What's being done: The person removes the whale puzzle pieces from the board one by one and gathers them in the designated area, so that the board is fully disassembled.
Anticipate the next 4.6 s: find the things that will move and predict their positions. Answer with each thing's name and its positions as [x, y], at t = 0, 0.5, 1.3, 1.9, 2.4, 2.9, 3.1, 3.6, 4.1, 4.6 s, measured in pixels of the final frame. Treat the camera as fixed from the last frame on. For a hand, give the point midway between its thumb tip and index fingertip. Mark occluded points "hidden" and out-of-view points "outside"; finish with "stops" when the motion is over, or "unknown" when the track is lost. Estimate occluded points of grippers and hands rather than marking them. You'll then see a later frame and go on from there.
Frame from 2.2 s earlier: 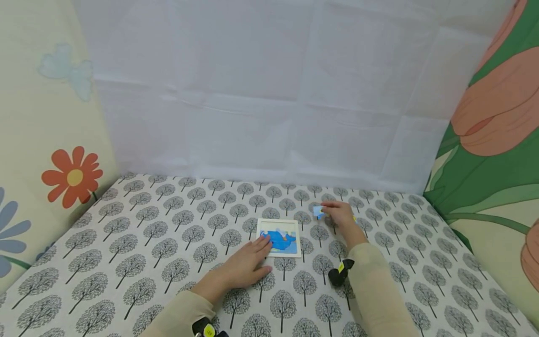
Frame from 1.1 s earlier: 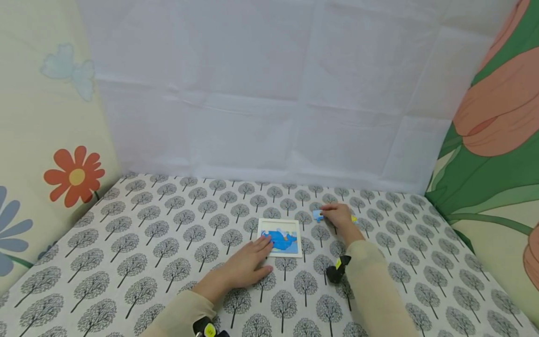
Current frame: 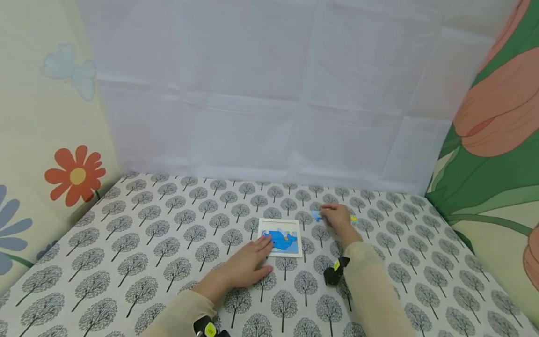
right hand: [304, 207] [300, 205] [290, 211] [282, 224] [278, 230] stops

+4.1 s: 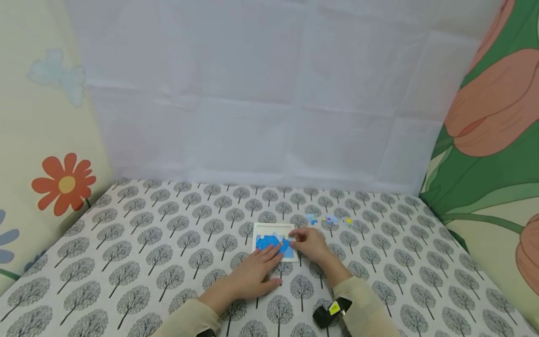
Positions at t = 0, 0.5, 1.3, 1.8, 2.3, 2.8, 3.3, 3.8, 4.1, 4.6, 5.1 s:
blue and pale edge puzzle piece: [286, 242] [287, 242] [287, 242] [287, 242] [287, 241] [287, 240] [289, 234] [302, 228] [315, 226] [333, 224] [346, 225]
right hand: [271, 237] [272, 237] [271, 236] [271, 236] [271, 237] [271, 236] [274, 230] [287, 226] [298, 225] [316, 223] [328, 223]

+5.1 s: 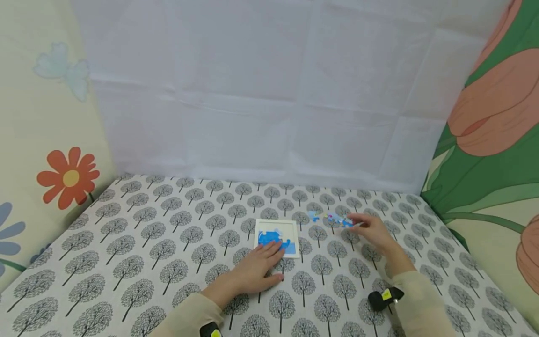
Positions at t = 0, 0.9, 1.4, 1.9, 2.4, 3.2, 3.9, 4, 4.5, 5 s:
blue and pale edge puzzle piece: [347, 223] [354, 229] [355, 231] [355, 232] stops
right hand: [329, 221] [338, 226] [338, 227] [337, 229] [337, 230] [338, 231] [340, 224] [340, 222] [324, 217] [299, 218]

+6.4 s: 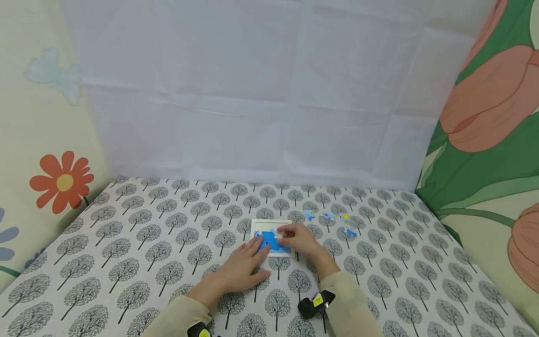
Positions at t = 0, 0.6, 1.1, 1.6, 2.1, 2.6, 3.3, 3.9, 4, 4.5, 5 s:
blue cross-shaped puzzle piece: [272, 238] [272, 238] [272, 238] [272, 237] [272, 237] [273, 233] [282, 225] [302, 222] [305, 222] [323, 221] [329, 223]
right hand: [260, 233] [259, 234] [259, 232] [259, 233] [260, 232] [260, 229] [270, 221] [288, 220] [291, 220] [309, 219] [316, 220]

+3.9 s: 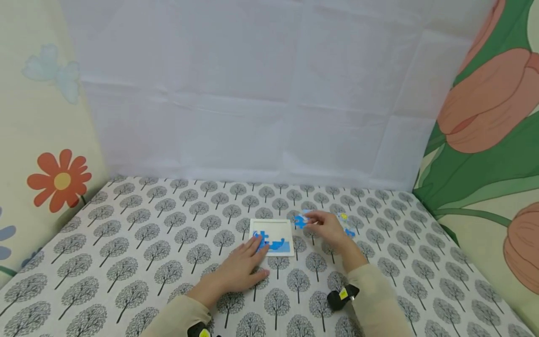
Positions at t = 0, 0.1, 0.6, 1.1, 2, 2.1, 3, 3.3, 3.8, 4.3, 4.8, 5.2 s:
blue cross-shaped puzzle piece: [301, 222] [304, 222] [321, 221] [328, 222] [331, 228] stops
right hand: [287, 220] [290, 220] [308, 219] [315, 220] [317, 226] [318, 226] [317, 227] [317, 227] [317, 225] [316, 222] [304, 217] [284, 215]

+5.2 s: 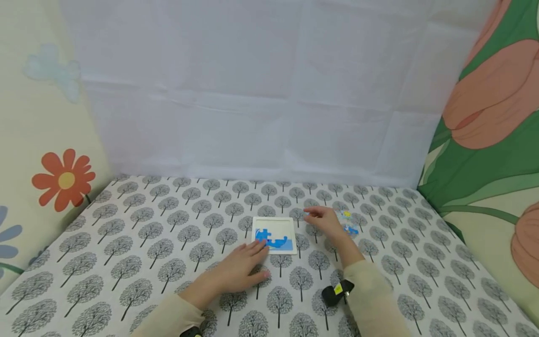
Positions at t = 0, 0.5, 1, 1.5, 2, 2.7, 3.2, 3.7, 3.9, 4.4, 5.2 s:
blue whale-head puzzle piece: [262, 235] [262, 235] [262, 235] [262, 235] [262, 236] [262, 235] [263, 234] [262, 235] [263, 233] [265, 228] [286, 222]
right hand: [286, 213] [263, 218] [253, 225] [251, 229] [250, 230] [251, 230] [250, 230] [250, 230] [251, 229] [253, 224] [273, 218]

